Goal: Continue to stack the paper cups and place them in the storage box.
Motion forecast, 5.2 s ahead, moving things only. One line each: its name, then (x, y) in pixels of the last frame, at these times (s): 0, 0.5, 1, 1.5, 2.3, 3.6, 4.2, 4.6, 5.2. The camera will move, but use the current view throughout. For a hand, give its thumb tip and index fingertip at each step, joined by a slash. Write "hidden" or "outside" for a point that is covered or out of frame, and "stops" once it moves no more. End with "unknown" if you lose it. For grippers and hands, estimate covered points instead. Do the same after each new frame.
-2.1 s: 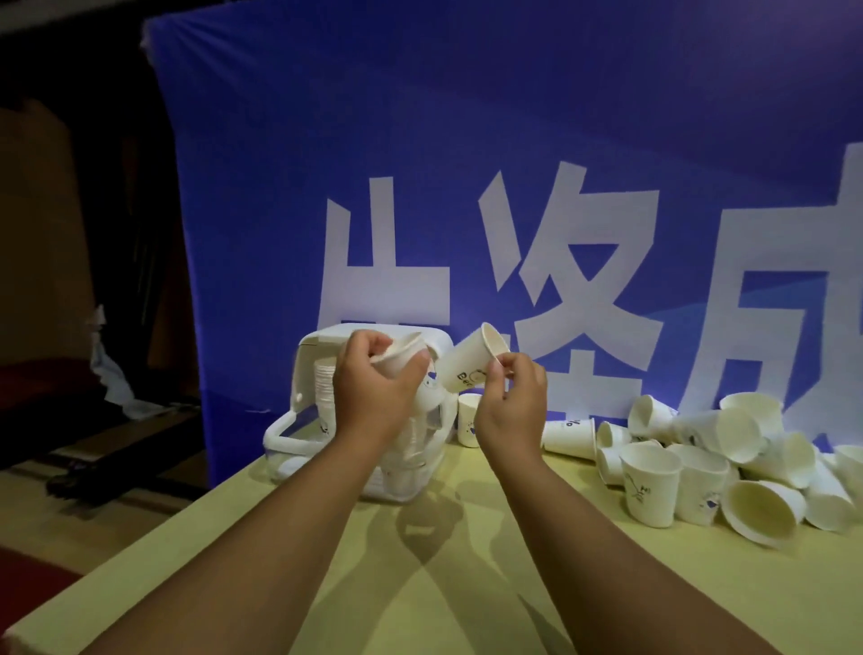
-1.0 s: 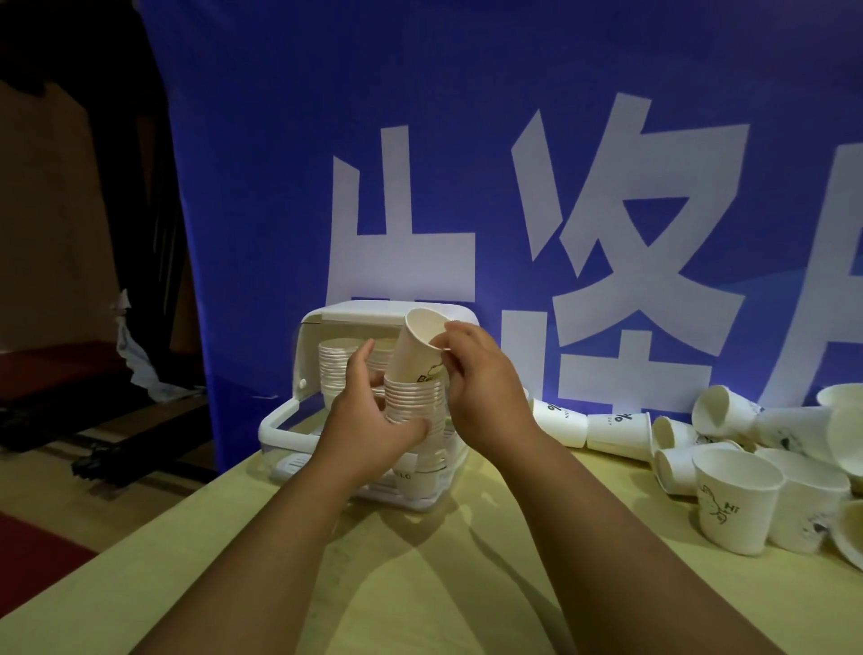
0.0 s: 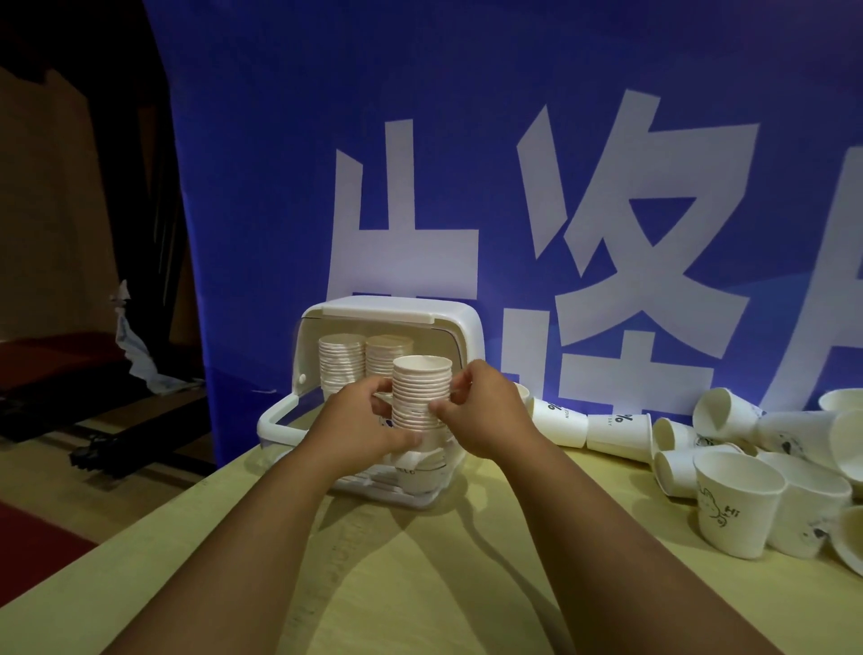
stack of white paper cups: (422, 419) (417, 392) (432, 385) (438, 378) stops
white paper cup with animal drawing: (739, 502) (739, 502) (739, 502) (739, 502) (739, 502) (759, 512) (582, 462) (414, 376) (419, 449)
white paper cup: (850, 539) (850, 539) (850, 539) (850, 539) (850, 539) outside (680, 477) (530, 388) (452, 378)
left hand: (421, 440)/(406, 388) (418, 427)/(403, 363) (400, 403)/(407, 369) (405, 421)/(443, 431) (583, 523)/(568, 539) (809, 564)/(762, 553) (640, 488)/(570, 414) (438, 371)/(397, 332) (454, 455)/(414, 392)
right hand: (429, 400)/(450, 385) (429, 410)/(423, 402) (419, 418)/(420, 422) (432, 420)/(440, 443) (669, 533)/(674, 560) outside (667, 489)/(719, 436) (515, 388)/(562, 358) (430, 386)/(477, 341)

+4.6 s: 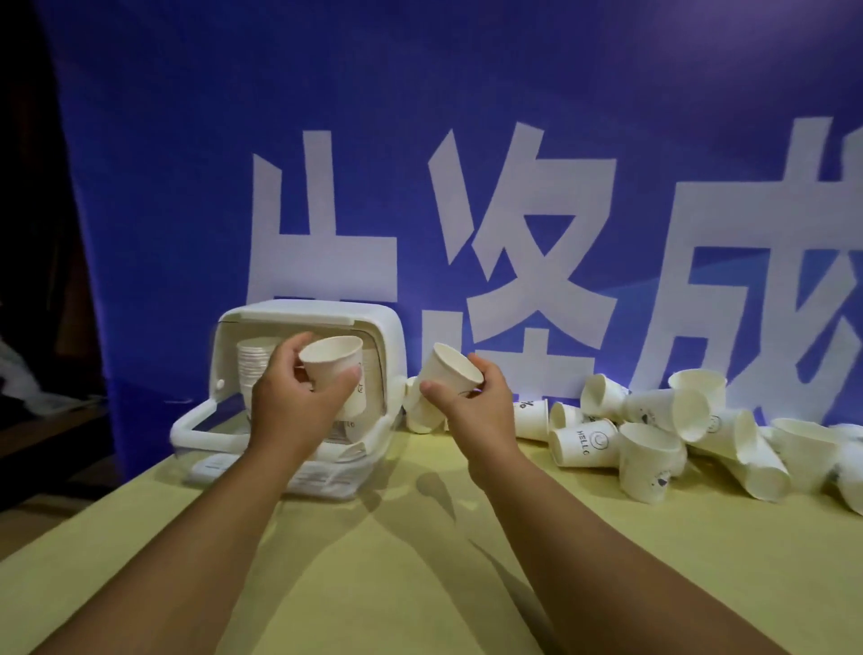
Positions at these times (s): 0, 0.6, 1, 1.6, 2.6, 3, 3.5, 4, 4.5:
white paper cup with animal drawing: (334, 374) (341, 443) (341, 456) (341, 456) (341, 456) (341, 456) (341, 456) (341, 456) hidden
white paper cup: (442, 381) (371, 375) (341, 422) (341, 422) (341, 422) (341, 422) (341, 422) (341, 422) hidden
white paper cup with blue logo: (649, 462) (649, 462) (649, 462) (649, 462) (649, 462) (643, 461) (617, 452) (484, 432) (337, 374)
white paper cup with black print: (728, 435) (728, 435) (728, 435) (728, 435) (728, 435) (728, 435) (769, 427) (585, 399) (436, 362)
left hand: (355, 368)/(316, 333) (371, 444)/(335, 390) (336, 417)/(325, 371) (322, 398)/(319, 412) (671, 549)/(632, 436) (654, 497)/(637, 455) (649, 464)/(620, 472) (516, 439)/(470, 397) (360, 374)/(312, 340)
right hand: (426, 380)/(467, 353) (349, 382)/(393, 340) (358, 381)/(372, 364) (370, 416)/(364, 403) (731, 528)/(727, 481) (732, 505)/(727, 457) (768, 455)/(770, 444) (576, 395)/(599, 404) (427, 345)/(457, 348)

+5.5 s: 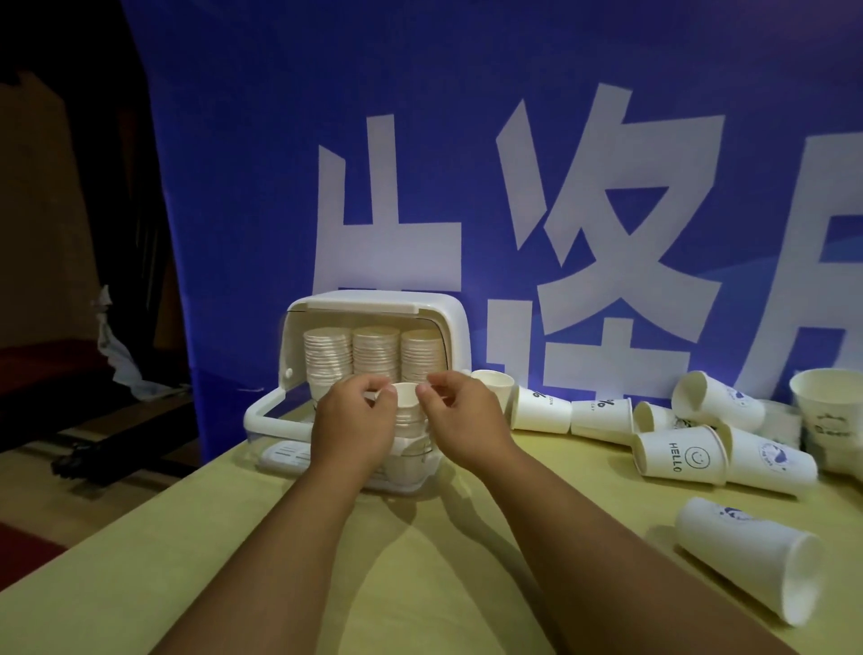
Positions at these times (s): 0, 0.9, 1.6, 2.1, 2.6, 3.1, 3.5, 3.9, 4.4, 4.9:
white paper cup with blue logo: (748, 556) (748, 556) (862, 534) (786, 504) (777, 492) (738, 477) (709, 446) (577, 415) (404, 360) (402, 403)
white paper cup with blue logo: outside outside outside outside outside outside outside (721, 402) (500, 346) (465, 341)
left hand: (389, 380)/(391, 375) (594, 473)/(591, 484) outside/(852, 472) (808, 549)/(771, 489) (815, 539)/(755, 481) (790, 516)/(716, 447) (762, 484)/(698, 435) (622, 452)/(570, 405) (437, 377)/(376, 329) (426, 393)/(391, 365)
right hand: (421, 379)/(428, 368) (660, 438)/(652, 444) outside outside outside outside outside (698, 425)/(715, 402) (476, 340)/(507, 335) (437, 341)/(480, 325)

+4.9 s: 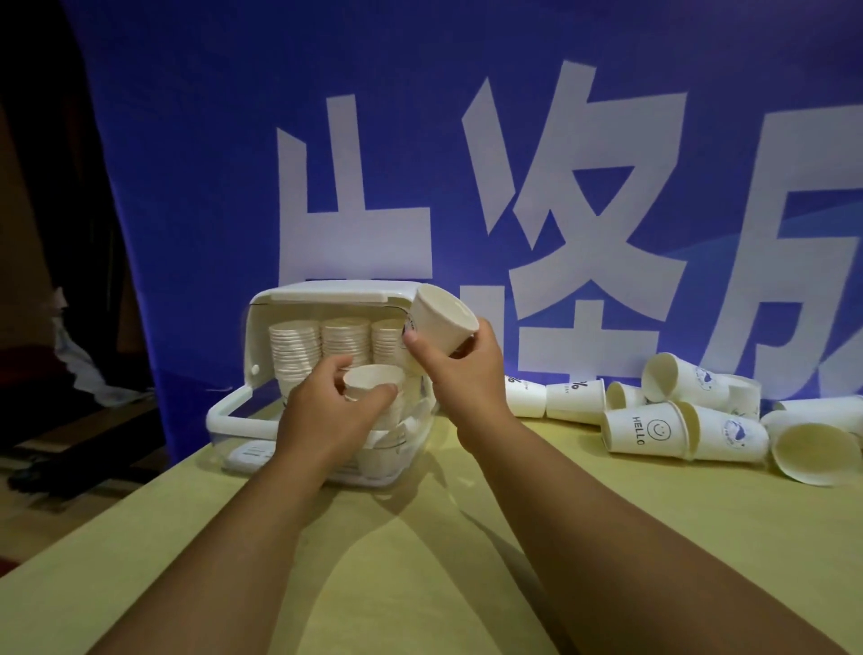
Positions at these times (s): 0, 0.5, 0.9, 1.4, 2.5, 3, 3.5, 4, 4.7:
white paper cup with blue logo: (436, 328) (377, 368) (380, 387) hidden (376, 388) (376, 388) (376, 388) hidden hidden
white HELLO smiley paper cup: (645, 431) (645, 431) (645, 431) (645, 431) (645, 431) (661, 447) (567, 418) (404, 322) (373, 360)
white paper cup with Bear print: (813, 451) (813, 451) (813, 451) (813, 451) (813, 451) (833, 429) (740, 390) (517, 337) (447, 313)
left hand: (397, 383)/(360, 356) (339, 344)/(345, 343) (355, 374)/(357, 372) (397, 386)/(389, 408) (698, 470)/(645, 391) (668, 469)/(640, 423) (586, 452)/(547, 378) (426, 332)/(368, 267) (391, 379)/(355, 322)
right hand: (406, 329)/(450, 311) (391, 348)/(407, 329) (402, 374)/(399, 366) (435, 387)/(427, 391) (752, 492)/(822, 444) (799, 436)/(849, 414) (702, 392)/(771, 349) (492, 330)/(542, 304) (435, 300)/(477, 283)

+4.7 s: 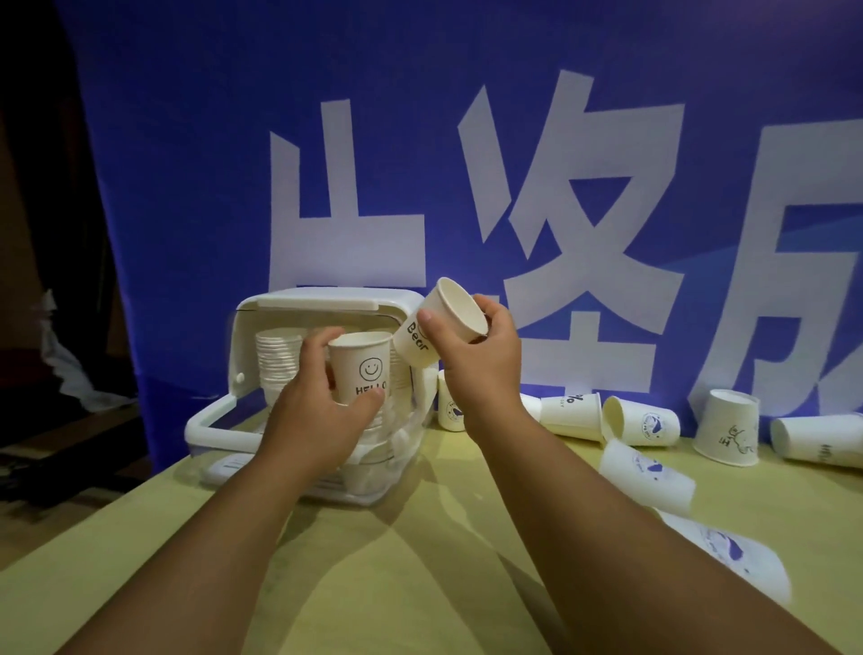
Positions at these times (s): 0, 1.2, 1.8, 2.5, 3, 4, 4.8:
white paper cup with Bear print: (438, 323) (367, 392) (363, 390) (363, 390) (363, 390) hidden hidden
white paper cup with blue logo: (731, 556) (731, 556) (731, 556) (746, 591) (571, 472) (357, 382) hidden
white paper cup with blue logo: (647, 478) (647, 478) (647, 478) (677, 479) (639, 452) (411, 313) (363, 377)
left hand: (379, 390)/(343, 330) (343, 371)/(342, 378) (603, 486)/(588, 512) (725, 581)/(688, 586) (596, 429)/(531, 412) (382, 376)/(352, 352) (327, 363)/(341, 354)
right hand: (426, 309)/(470, 292) (385, 377)/(387, 371) (600, 476)/(606, 449) (669, 500)/(664, 485) (613, 499)/(619, 446) (387, 312)/(421, 297) (385, 347)/(382, 347)

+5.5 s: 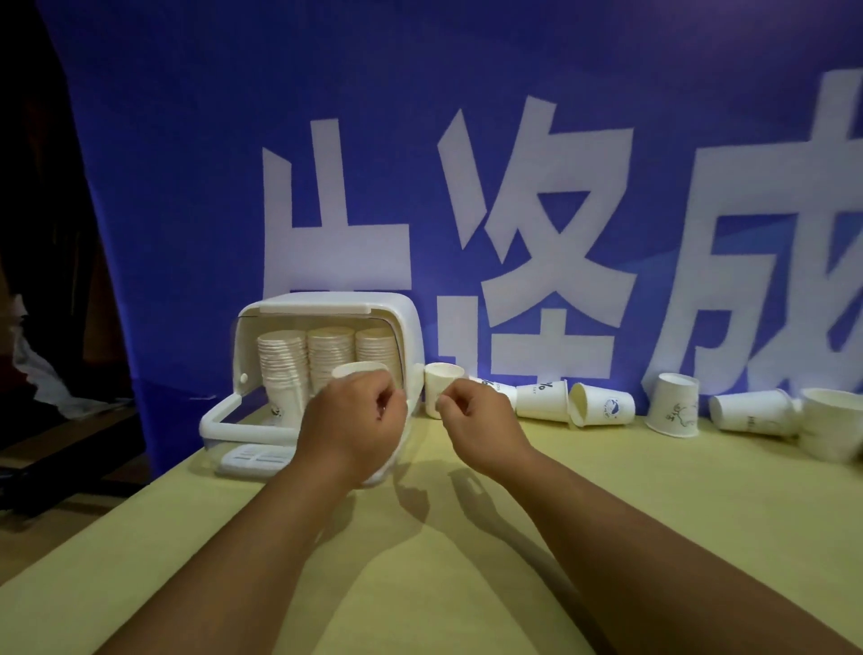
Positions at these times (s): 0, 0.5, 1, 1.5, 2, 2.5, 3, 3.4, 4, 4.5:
white HELLO smiley paper cup: (832, 423) (832, 423) (832, 423) (832, 423) (803, 425) (644, 427) (488, 409) (388, 341) (350, 354) (364, 382)
white paper cup with blue logo: outside outside outside outside outside (790, 401) (583, 398) (478, 368) (432, 317) (377, 330)
left hand: (395, 387)/(384, 415) (598, 480)/(599, 500) (744, 515)/(729, 492) (839, 473)/(841, 389) (792, 436)/(790, 422) (676, 415)/(641, 416) (517, 401)/(471, 362) (403, 329)/(366, 304) (369, 352)/(328, 322) (344, 359)/(355, 352)
right hand: (441, 395)/(435, 400) (695, 483)/(682, 481) (811, 497)/outside (835, 478)/outside outside (801, 439)/(799, 405) (572, 411)/(581, 395) (462, 373)/(477, 362) (413, 321)/(440, 316) (357, 344)/(387, 317)

